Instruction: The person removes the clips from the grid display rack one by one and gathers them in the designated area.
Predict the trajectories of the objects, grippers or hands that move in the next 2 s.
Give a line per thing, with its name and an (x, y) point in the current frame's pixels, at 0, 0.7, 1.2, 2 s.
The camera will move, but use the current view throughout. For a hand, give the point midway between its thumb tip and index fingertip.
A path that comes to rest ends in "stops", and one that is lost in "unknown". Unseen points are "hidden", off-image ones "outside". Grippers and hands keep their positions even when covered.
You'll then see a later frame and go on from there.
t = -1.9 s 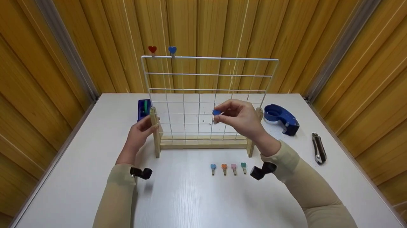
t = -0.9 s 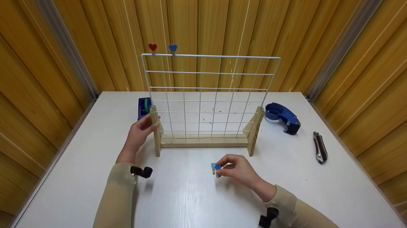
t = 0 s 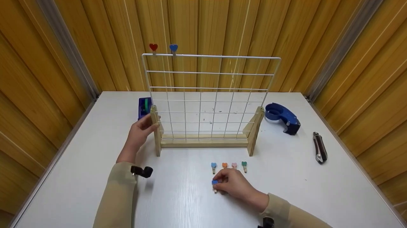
right hand: (216, 186) (220, 177) (217, 153) (200, 78)

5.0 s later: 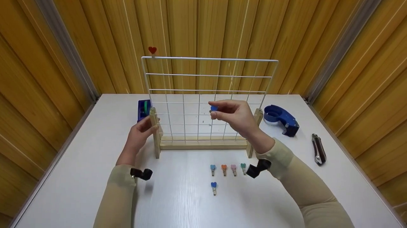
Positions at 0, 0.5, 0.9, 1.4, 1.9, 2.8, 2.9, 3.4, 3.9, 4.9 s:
blue heart clip: (214, 110) (222, 133) (228, 150) (230, 174) (226, 185) stops
right hand: (214, 111) (223, 135) (229, 152) (230, 176) (227, 187) (228, 185) (230, 184) (227, 170) (212, 144) (163, 57)

